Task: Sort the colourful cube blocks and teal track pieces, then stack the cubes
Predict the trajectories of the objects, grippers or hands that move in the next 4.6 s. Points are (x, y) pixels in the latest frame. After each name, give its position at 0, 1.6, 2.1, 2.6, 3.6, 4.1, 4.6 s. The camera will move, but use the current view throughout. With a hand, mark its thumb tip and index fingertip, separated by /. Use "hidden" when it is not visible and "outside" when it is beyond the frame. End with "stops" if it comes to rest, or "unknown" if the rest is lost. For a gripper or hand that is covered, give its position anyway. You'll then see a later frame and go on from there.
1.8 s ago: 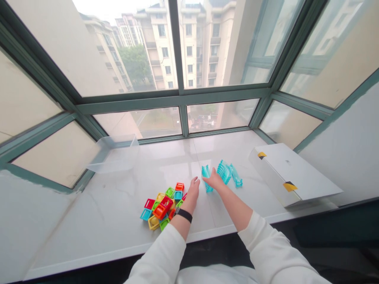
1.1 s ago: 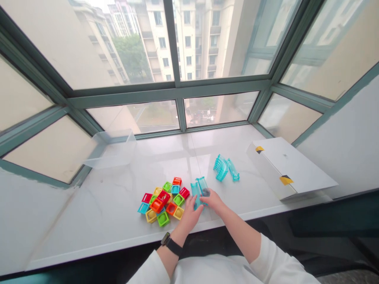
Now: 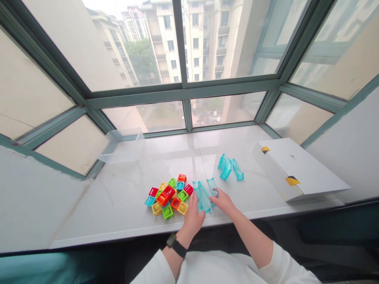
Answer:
bunch of curved teal track pieces: (225, 167) hidden (216, 166) (201, 186) (206, 190) stops

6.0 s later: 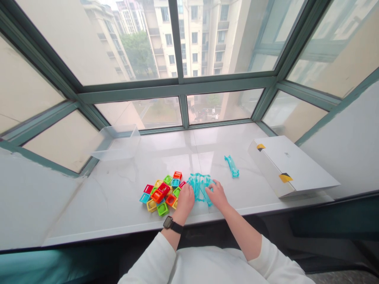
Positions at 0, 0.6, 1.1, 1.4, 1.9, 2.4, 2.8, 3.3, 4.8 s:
bunch of curved teal track pieces: (198, 185) (201, 186) (203, 187) (204, 188) (208, 190) (208, 190) (208, 190) (208, 190) (198, 188)
single straight teal track piece: (232, 166) (232, 166) (232, 166) (232, 166) (231, 164) (217, 171) (215, 166) (218, 169) (221, 183)
left hand: (190, 187)/(193, 190) (188, 186)/(191, 189) (192, 185)/(195, 189) (193, 186)/(194, 191) (202, 194)/(197, 186) (199, 189)/(197, 181) (193, 183)/(192, 177) (183, 187)/(182, 178) (191, 197)/(195, 191)
right hand: (207, 189)/(208, 191) (206, 188)/(207, 191) (202, 186)/(206, 191) (205, 187)/(207, 187) (230, 168)/(234, 164) (220, 175)/(223, 171) (217, 172)/(218, 168) (218, 179)/(219, 171) (199, 189)/(204, 185)

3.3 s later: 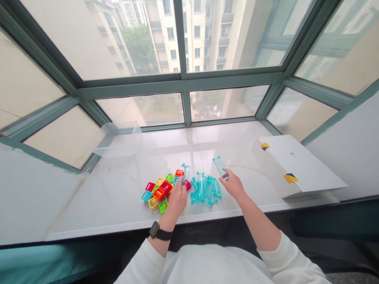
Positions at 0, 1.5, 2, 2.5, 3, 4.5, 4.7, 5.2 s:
bunch of straight teal track pieces: (205, 189) (205, 185) (204, 185) (205, 185) (206, 186) (190, 189) (184, 190) (184, 190)
bunch of curved teal track pieces: (209, 189) (200, 187) (196, 193) (196, 193) (197, 193) (184, 185) (179, 186) (178, 184)
single straight teal track piece: (221, 168) (224, 182) (224, 182) (224, 182) (219, 182) (203, 185) (198, 185) hidden
pile of colourful cube blocks: (165, 192) (165, 192) (165, 192) (165, 192) (165, 192) (165, 192) (165, 192) (144, 192)
left hand: (185, 185)/(184, 176) (193, 196)/(197, 190) (187, 187)/(189, 183) (191, 194)/(191, 184) (191, 210)/(194, 196) (188, 207)/(184, 192) (181, 208)/(179, 193) (179, 205)/(182, 192)
right hand: (221, 178)/(222, 170) (201, 188)/(206, 184) (204, 190)/(207, 183) (203, 200)/(203, 192) (216, 181)/(218, 172) (190, 186)/(191, 177) (185, 187)/(186, 177) (188, 187)/(189, 176)

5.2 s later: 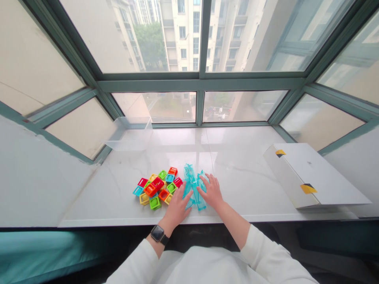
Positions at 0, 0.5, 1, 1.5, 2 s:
bunch of straight teal track pieces: (195, 190) (201, 191) (205, 192) stops
bunch of curved teal track pieces: (189, 184) (193, 180) (190, 190) stops
left hand: (189, 205)/(194, 191) (193, 204)/(199, 194) (196, 169)/(192, 159) (200, 174)/(200, 165) (195, 182)/(203, 170)
right hand: (199, 187)/(200, 176) (206, 191)/(207, 181) (208, 205)/(210, 188) (206, 201)/(208, 185) (206, 201)/(209, 185)

